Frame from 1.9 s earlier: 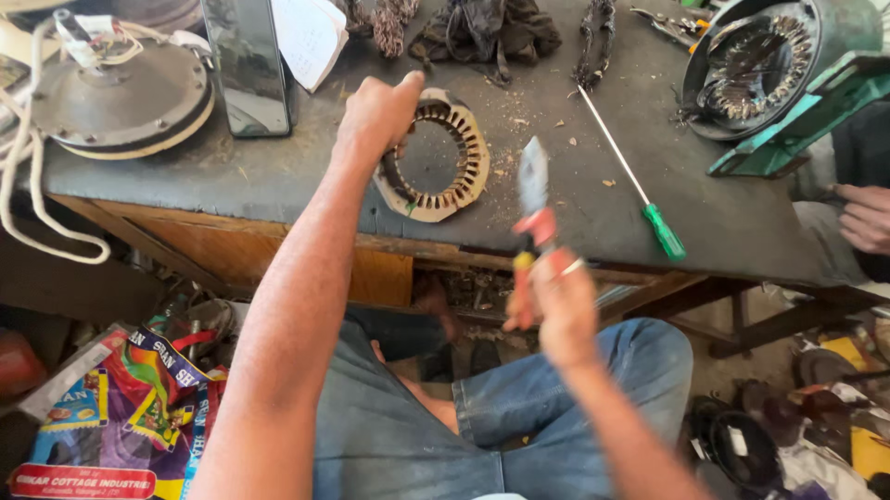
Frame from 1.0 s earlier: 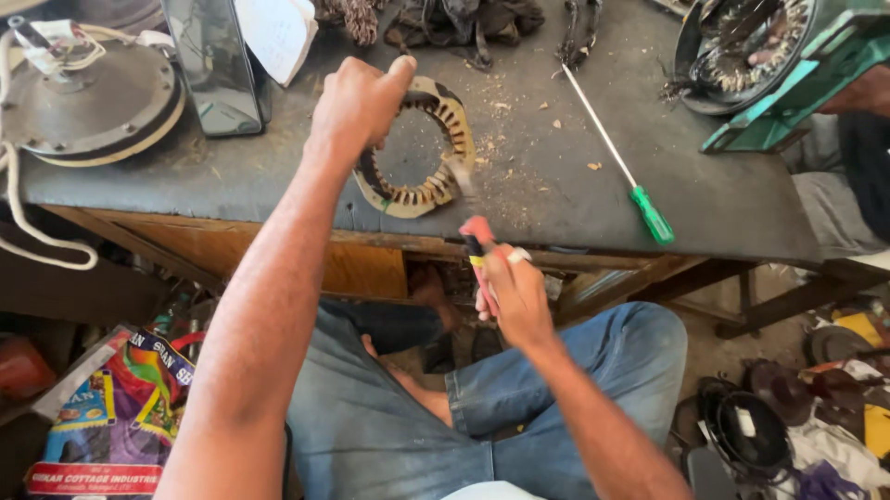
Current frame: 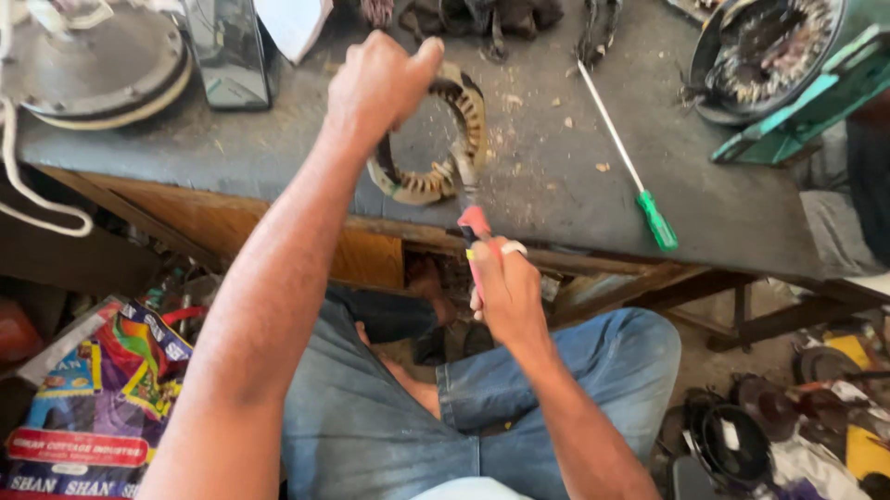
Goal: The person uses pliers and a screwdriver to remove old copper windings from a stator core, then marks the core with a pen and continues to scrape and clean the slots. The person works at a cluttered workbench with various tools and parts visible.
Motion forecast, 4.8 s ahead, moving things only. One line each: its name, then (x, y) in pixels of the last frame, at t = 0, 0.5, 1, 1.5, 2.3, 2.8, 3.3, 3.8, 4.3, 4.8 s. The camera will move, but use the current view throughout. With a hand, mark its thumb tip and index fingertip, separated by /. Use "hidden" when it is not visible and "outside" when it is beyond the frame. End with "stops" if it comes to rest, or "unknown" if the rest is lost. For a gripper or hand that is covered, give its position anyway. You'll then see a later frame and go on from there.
ring-shaped slotted stator core: (426, 135) (424, 132) (428, 137) (459, 153) (457, 176) (410, 155) (459, 167) (456, 171) (438, 170) (453, 169)
red-handled pliers: (473, 221) (478, 216) (479, 241) (475, 262) (448, 277) (443, 277) (465, 273) (458, 273) (455, 261) (437, 282)
left hand: (437, 38)/(394, 69) (433, 42)/(386, 60) (440, 49)/(403, 77) (482, 81)/(444, 101) (506, 150)/(457, 124) (408, 68)/(393, 121) (505, 135)/(447, 120) (492, 156)/(444, 137) (470, 162)/(430, 149) (483, 172)/(447, 172)
right hand: (476, 251)/(469, 266) (481, 241)/(465, 234) (471, 284)/(471, 252) (517, 293)/(479, 263) (445, 306)/(451, 296) (439, 307)/(453, 304) (497, 304)/(460, 270) (494, 303)/(458, 301) (469, 296)/(444, 267) (422, 310)/(422, 279)

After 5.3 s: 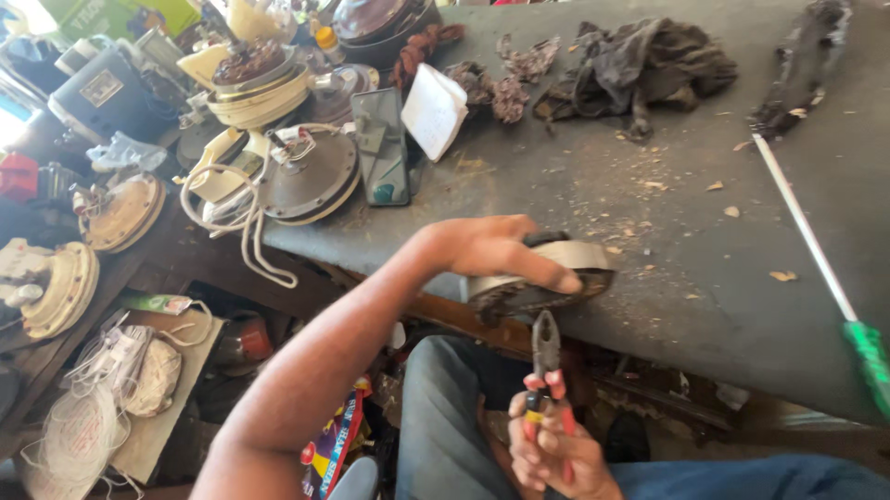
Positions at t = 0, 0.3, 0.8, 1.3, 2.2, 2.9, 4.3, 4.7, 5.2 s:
ring-shaped slotted stator core: (540, 275) (535, 288) (516, 285) (520, 278) (520, 293) (543, 258) (546, 253) (552, 257) (554, 260)
red-handled pliers: (545, 379) (540, 368) (537, 358) (544, 362) (546, 372) (539, 353) (548, 365) (553, 337) (557, 363)
left hand: (568, 290)/(543, 284) (552, 318)/(541, 248) (526, 298)/(521, 288) (541, 293)/(530, 263) (557, 292)/(543, 250) (558, 268)/(575, 215) (590, 267)/(550, 205) (581, 281)/(557, 261) (585, 272)/(562, 264)
right hand: (554, 438)/(540, 385) (529, 381)/(532, 361) (536, 374)/(537, 351) (542, 409)/(527, 368) (521, 400)/(530, 374) (516, 391)/(518, 357) (594, 402)/(570, 404) (572, 385)/(544, 351) (593, 415)/(556, 381)

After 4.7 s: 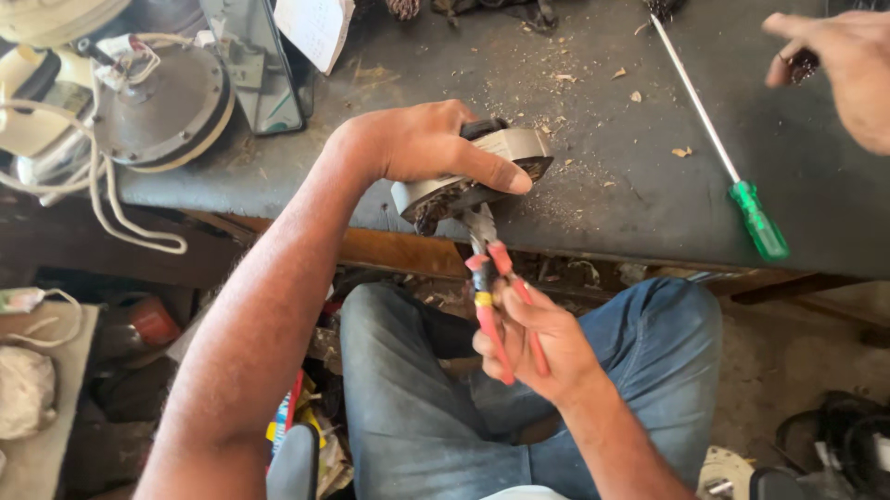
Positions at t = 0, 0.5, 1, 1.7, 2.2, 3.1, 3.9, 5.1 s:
ring-shaped slotted stator core: (470, 174) (473, 176) (470, 180) (459, 180) (463, 178) (465, 172) (467, 162) (472, 144)
red-handled pliers: (487, 256) (496, 279) (479, 286) (481, 266) (499, 377) (514, 312) (473, 291) (527, 280)
left hand: (505, 191)/(474, 178) (507, 180)/(481, 180) (506, 179)/(490, 159) (515, 147)/(467, 135) (503, 154)/(457, 109) (491, 171)/(462, 147) (492, 150)/(485, 119) (528, 131)/(487, 95)
right hand: (514, 296)/(481, 272) (539, 316)/(499, 297) (470, 332)/(460, 299) (500, 281)/(493, 268) (495, 377)/(481, 353) (528, 360)/(542, 344) (521, 353)/(476, 301) (559, 365)/(535, 273)

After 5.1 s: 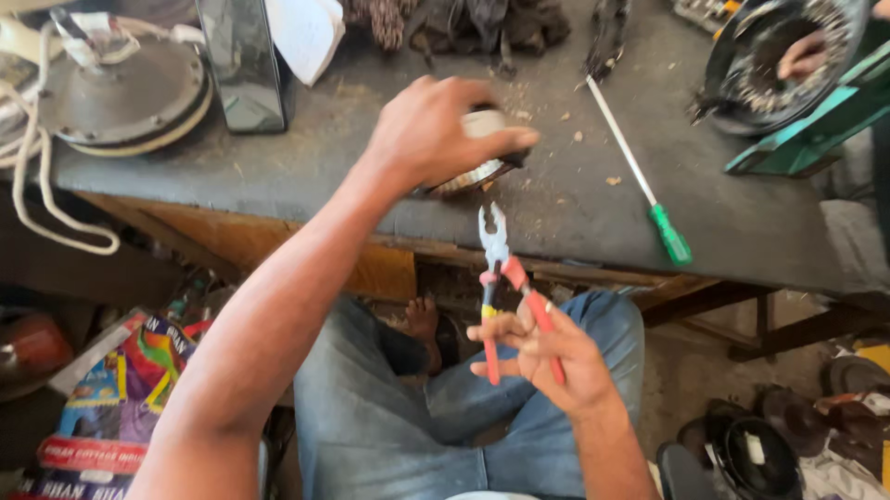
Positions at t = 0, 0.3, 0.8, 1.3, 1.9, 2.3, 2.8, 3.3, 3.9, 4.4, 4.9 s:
ring-shaped slotted stator core: (470, 150) (486, 155) (487, 153) (477, 147) (478, 146) (477, 147) (493, 151) (486, 175) (478, 174) (482, 179) (494, 173)
red-handled pliers: (501, 272) (481, 245) (478, 218) (556, 308) (485, 246) (488, 255) (487, 252) (465, 284) (464, 292) (465, 284) (459, 238)
left hand: (522, 142)/(483, 115) (546, 133)/(511, 112) (535, 132)/(508, 111) (536, 99)/(502, 85) (533, 125)/(505, 102) (521, 130)/(504, 112) (546, 155)/(519, 116) (544, 174)/(517, 141) (531, 169)/(507, 142) (537, 168)/(501, 145) (543, 177)/(508, 144)
right hand: (529, 342)/(504, 269) (532, 307)/(489, 247) (493, 269)/(482, 220) (517, 337)/(537, 332) (518, 302)/(507, 289) (523, 311)/(509, 299) (494, 305)/(495, 302) (459, 324)/(453, 300) (476, 338)/(444, 328) (469, 318)/(454, 288) (450, 262)/(467, 245)

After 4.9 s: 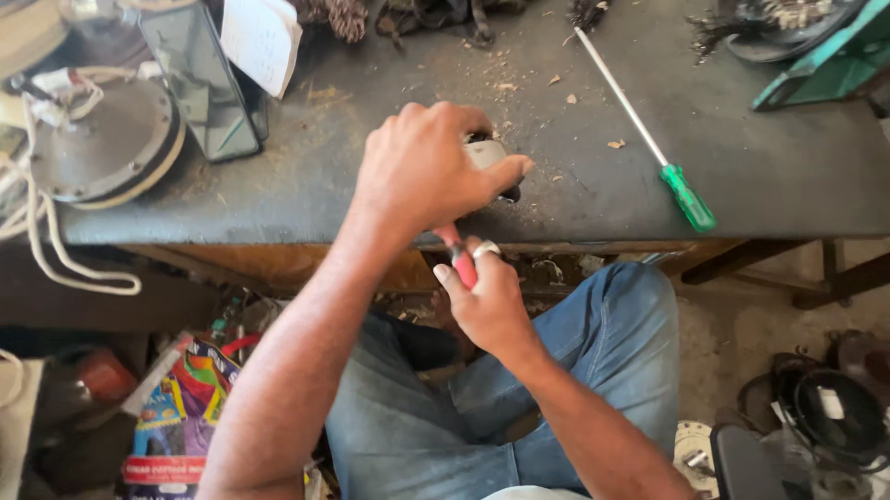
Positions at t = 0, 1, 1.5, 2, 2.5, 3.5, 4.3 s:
red-handled pliers: (449, 237) (469, 329) (482, 290) (490, 283) (472, 289) (445, 276) (486, 303)
left hand: (521, 168)/(479, 131) (540, 149)/(498, 116) (531, 156)/(492, 122) (525, 156)/(486, 126) (514, 169)/(486, 135) (540, 167)/(491, 136) (542, 154)/(490, 122)
right hand: (442, 266)/(459, 243) (515, 354)/(479, 364) (536, 318)/(504, 325) (537, 306)/(519, 327) (485, 327)/(458, 334) (442, 311)/(446, 285) (534, 350)/(516, 344)

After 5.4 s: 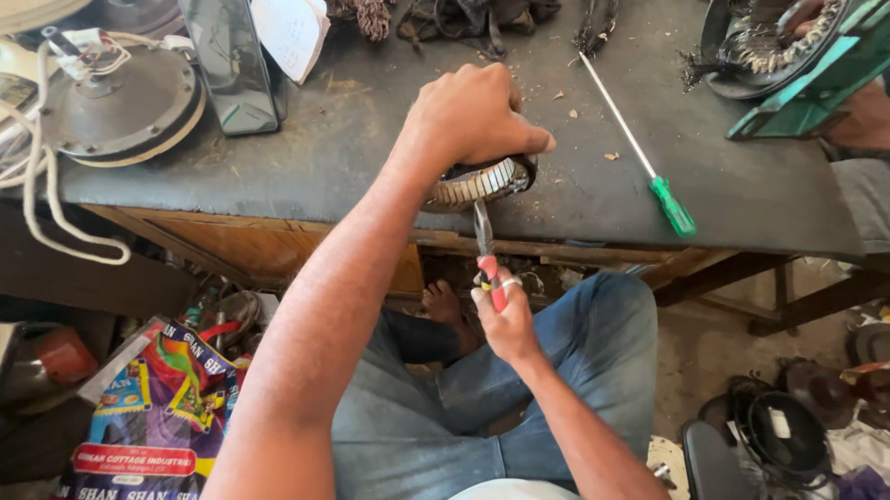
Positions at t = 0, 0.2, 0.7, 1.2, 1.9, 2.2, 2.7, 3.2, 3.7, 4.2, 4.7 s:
ring-shaped slotted stator core: (474, 164) (476, 166) (484, 166) (481, 166) (493, 176) (490, 175) (466, 162) (473, 159) (468, 164) (500, 164) (473, 163)
red-handled pliers: (487, 262) (481, 268) (470, 277) (464, 274) (501, 291) (746, 343) (513, 295) (492, 263) (480, 278) (468, 222) (673, 249)
left hand: (545, 146)/(507, 113) (544, 144)/(504, 108) (546, 150)/(497, 131) (550, 153)/(512, 133) (578, 148)/(516, 134) (580, 84)/(550, 95) (513, 90)/(491, 95) (522, 100)/(501, 99) (518, 98)/(482, 118) (554, 128)/(521, 131) (514, 99)/(489, 101)
right hand: (472, 291)/(479, 267) (466, 301)/(464, 286) (449, 301)/(448, 288) (441, 300)/(441, 288) (488, 327)/(505, 300) (688, 338)/(718, 330) (538, 347)/(515, 312) (537, 287)/(508, 299) (464, 310)/(463, 289) (488, 265)/(442, 260) (643, 276)/(631, 241)

